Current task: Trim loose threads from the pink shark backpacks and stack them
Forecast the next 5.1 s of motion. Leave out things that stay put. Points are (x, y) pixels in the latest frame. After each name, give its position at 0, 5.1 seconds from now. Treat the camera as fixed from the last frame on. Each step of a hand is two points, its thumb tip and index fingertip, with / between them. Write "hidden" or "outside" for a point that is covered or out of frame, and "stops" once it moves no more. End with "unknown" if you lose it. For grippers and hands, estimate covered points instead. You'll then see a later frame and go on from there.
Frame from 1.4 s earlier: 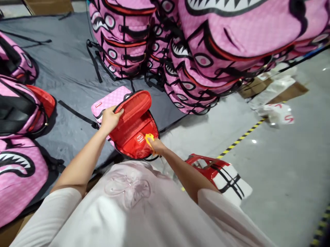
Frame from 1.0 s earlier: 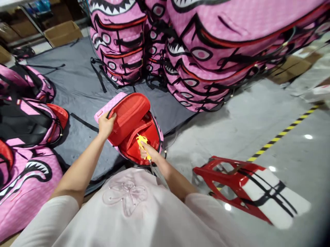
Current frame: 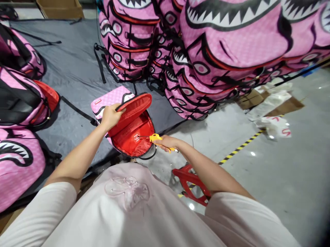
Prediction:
yellow thread-trimming tool: (156, 139) (167, 128)
pink shark backpack: (125, 121) outside
pink shark backpack: (19, 165) (108, 106)
left hand: (123, 109)/(124, 108) (54, 36)/(45, 45)
right hand: (153, 141)/(161, 145) (163, 132)/(161, 131)

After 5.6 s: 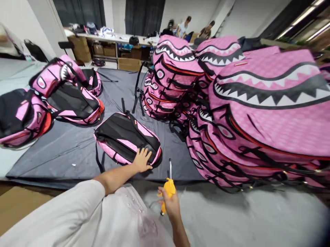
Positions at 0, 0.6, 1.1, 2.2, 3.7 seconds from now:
yellow thread-trimming tool: (169, 189) (142, 156) (131, 174) hidden (149, 146)
pink shark backpack: (127, 139) (120, 149) (117, 147) (110, 145) (110, 144)
left hand: (155, 167)/(152, 153) (112, 184)/(119, 175) (103, 160)/(96, 151) (89, 152)/(94, 151) (113, 153)/(117, 154)
right hand: (162, 186)/(164, 186) (144, 160)/(145, 159) (127, 173)/(130, 174) unknown

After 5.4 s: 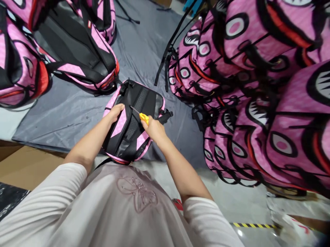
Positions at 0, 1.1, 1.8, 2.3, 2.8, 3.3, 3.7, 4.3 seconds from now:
yellow thread-trimming tool: (144, 119) (154, 149) (155, 150) (166, 169) (135, 139) (156, 176) (146, 171) (156, 170)
pink shark backpack: (133, 122) (140, 119) (142, 119) (142, 120) (141, 119) (140, 117) (143, 115) (148, 114)
left hand: (126, 105)/(125, 107) (118, 126)/(124, 129) (118, 127)/(128, 127) (122, 127)/(127, 128) (124, 127)/(128, 129) (132, 151)/(124, 133) (135, 153)/(141, 141) (139, 148)/(147, 137)
right hand: (143, 122)/(148, 121) (155, 156)/(155, 147) (158, 158)/(159, 150) (161, 172)/(162, 164) (131, 145)/(134, 142) (153, 183)/(154, 182) (147, 178)/(146, 175) (154, 178)/(154, 174)

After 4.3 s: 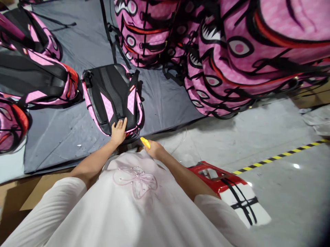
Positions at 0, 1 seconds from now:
left hand: (124, 132)/(126, 119) (126, 117)/(121, 101)

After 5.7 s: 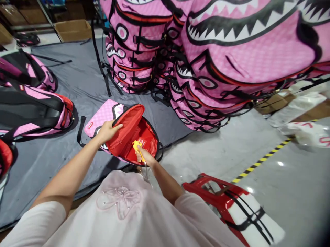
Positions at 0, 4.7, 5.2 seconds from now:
pink shark backpack: (124, 132) (156, 115) (156, 115)
pink shark backpack: (247, 45) (291, 3) (276, 13)
right hand: (139, 145)/(137, 152) (245, 25)/(256, 1) (228, 38)/(242, 20)

